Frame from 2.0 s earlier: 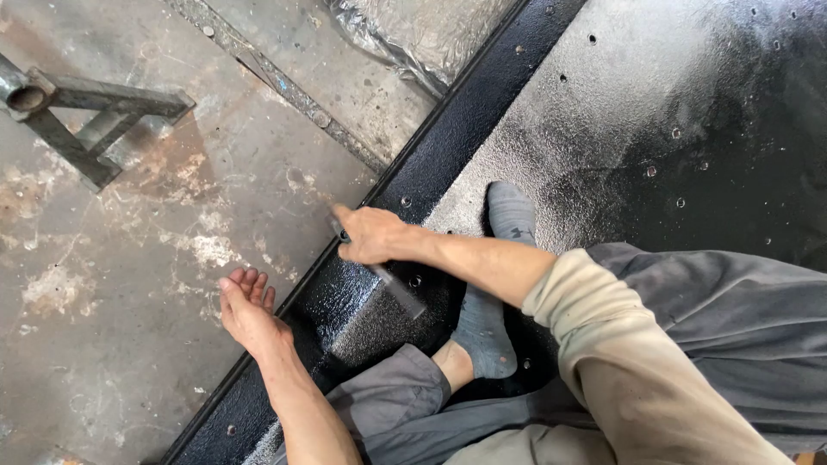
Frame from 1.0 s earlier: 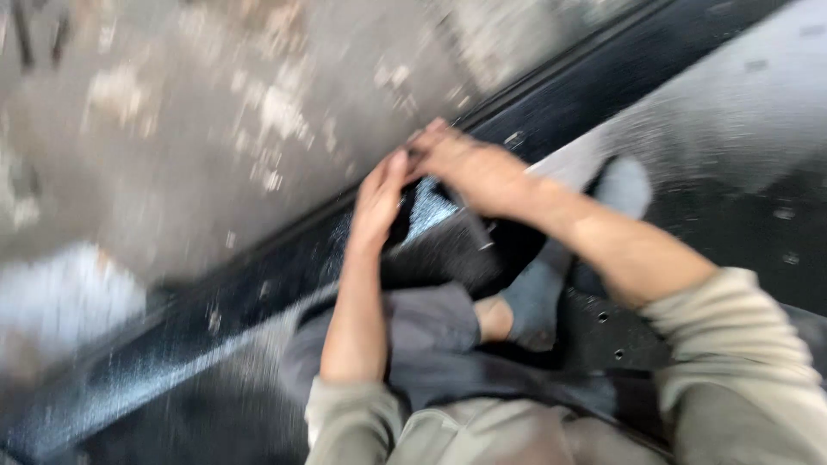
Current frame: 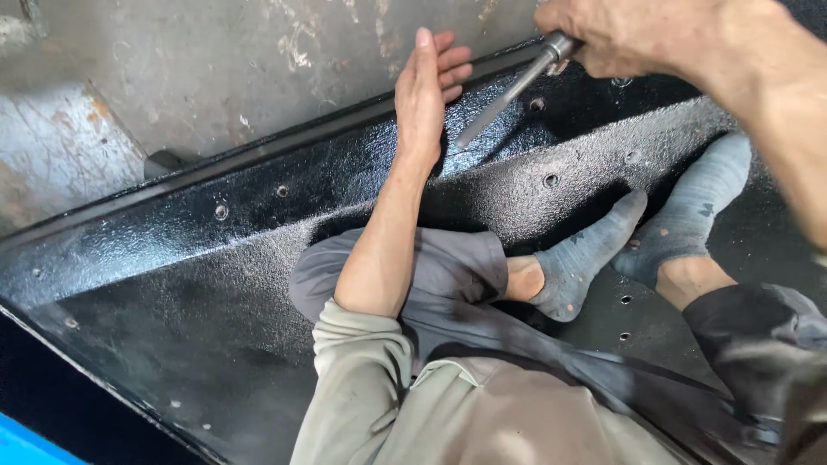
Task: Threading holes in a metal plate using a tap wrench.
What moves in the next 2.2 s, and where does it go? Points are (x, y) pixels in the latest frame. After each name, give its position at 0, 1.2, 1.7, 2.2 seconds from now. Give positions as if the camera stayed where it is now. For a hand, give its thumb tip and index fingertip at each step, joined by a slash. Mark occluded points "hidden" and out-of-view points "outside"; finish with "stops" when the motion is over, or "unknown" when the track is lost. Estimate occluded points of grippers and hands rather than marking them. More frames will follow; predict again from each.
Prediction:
steel tap wrench: (575, 36) (595, 207) (563, 207) (543, 153)
left hand: (420, 40)/(448, 34) (411, 29)/(439, 36) (409, 31)/(441, 35) (470, 53)/(473, 69)
right hand: (569, 55)/(575, 57) (579, 214)/(564, 203) (543, 197)/(553, 194) (513, 128)/(516, 142)

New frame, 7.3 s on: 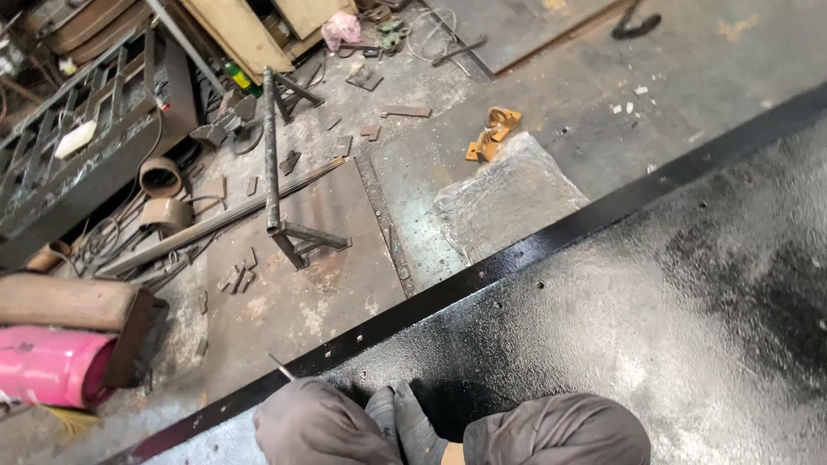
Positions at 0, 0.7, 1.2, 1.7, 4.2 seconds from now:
steel tap wrench: hidden (281, 403) (307, 397) (324, 404) (304, 399)

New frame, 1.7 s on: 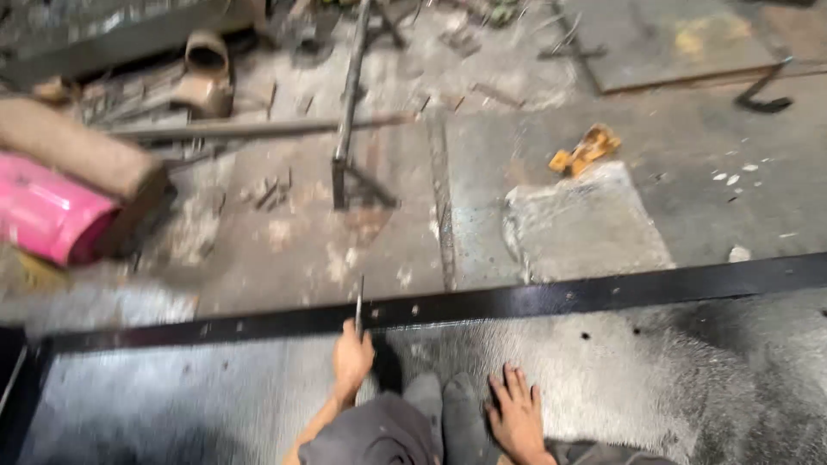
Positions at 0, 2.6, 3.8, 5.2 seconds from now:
steel tap wrench: (358, 336) (360, 328) (355, 332) (351, 360)
left hand: (368, 326)/(353, 315) (372, 338)/(351, 309) (365, 336)/(359, 327) (360, 383)/(371, 344)
right hand: (490, 396)/(494, 366) (613, 380)/(614, 369) (614, 374)/(612, 360) (588, 381)/(610, 376)

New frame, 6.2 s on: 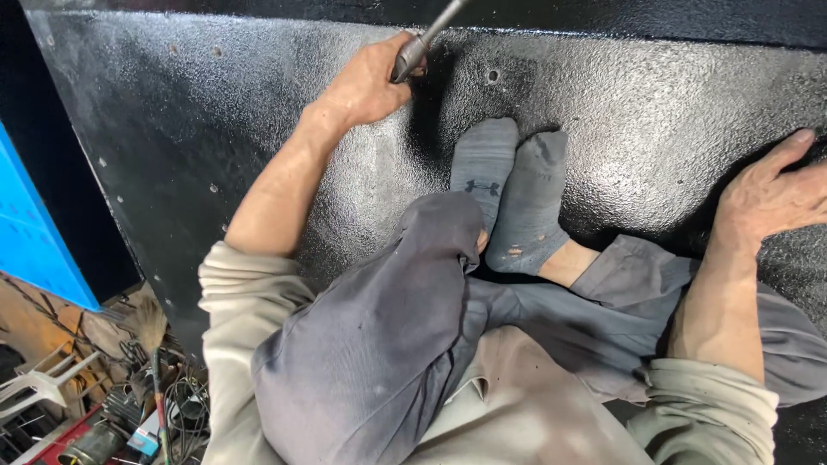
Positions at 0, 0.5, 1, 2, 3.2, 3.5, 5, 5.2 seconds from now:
steel tap wrench: (407, 61) (414, 104) (401, 100) (377, 92) (384, 143) (387, 145) (381, 141) (373, 147)
left hand: (399, 90)/(415, 62) (379, 115)/(356, 61) unknown

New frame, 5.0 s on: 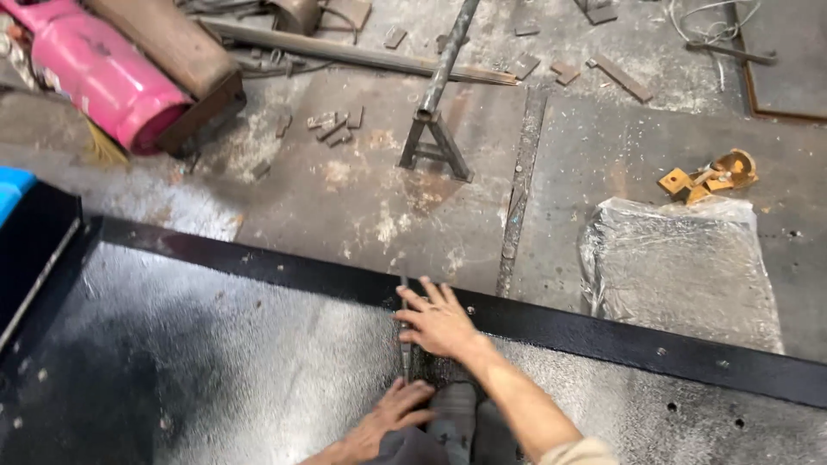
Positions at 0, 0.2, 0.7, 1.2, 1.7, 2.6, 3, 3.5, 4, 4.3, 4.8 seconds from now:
steel tap wrench: (406, 335) (396, 337) (397, 327) (398, 318) (399, 310) (379, 318) (394, 309) (382, 320) (383, 322) (378, 313) (385, 319)
left hand: (412, 433)/(425, 411) (342, 390)/(346, 366) (461, 287)/(439, 269) (470, 291)/(466, 290) (338, 346)/(337, 354) (397, 393)/(390, 353) (378, 313)/(360, 287) (404, 337)/(404, 316) (391, 348)/(392, 300) (390, 314)/(376, 291) (379, 324)/(394, 299)
right hand: (398, 338)/(398, 315) (406, 332)/(417, 312) (372, 409)/(374, 368) (373, 408)/(368, 392) (470, 376)/(477, 353) (458, 374)/(458, 367) stops

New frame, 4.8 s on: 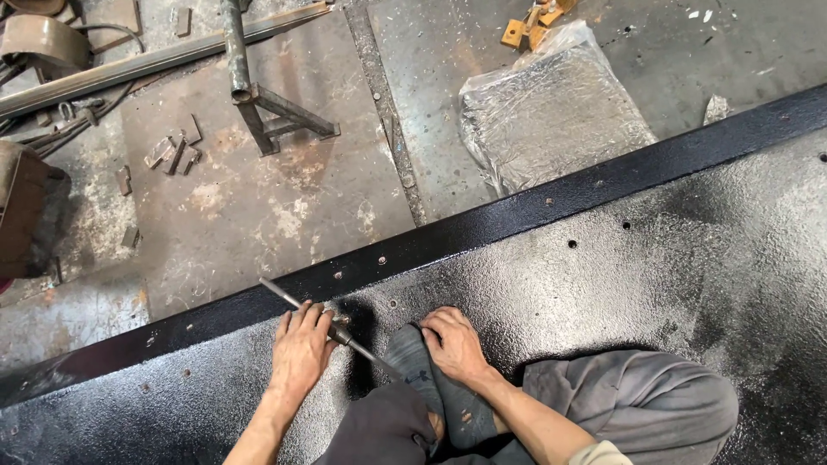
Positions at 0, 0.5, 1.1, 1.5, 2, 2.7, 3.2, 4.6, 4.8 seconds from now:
steel tap wrench: (331, 329) (331, 326) (327, 327) (333, 329) (330, 331) (334, 330) (336, 324) (305, 327) (326, 320)
left hand: (329, 337)/(328, 306) (332, 333)/(318, 301) (338, 316)/(325, 323) (321, 319)/(340, 315) (333, 344)/(329, 315) (328, 317)/(336, 326) (317, 323)/(334, 326) (307, 320)/(319, 322) (327, 314)/(331, 319)
right hand: (426, 331)/(425, 327) (428, 331)/(427, 326) (428, 331)/(426, 326) (428, 333)/(426, 326) (428, 335)/(425, 329) (427, 335)/(426, 329) (429, 335)/(428, 328) (408, 329)/(405, 320) (388, 301)/(378, 281)

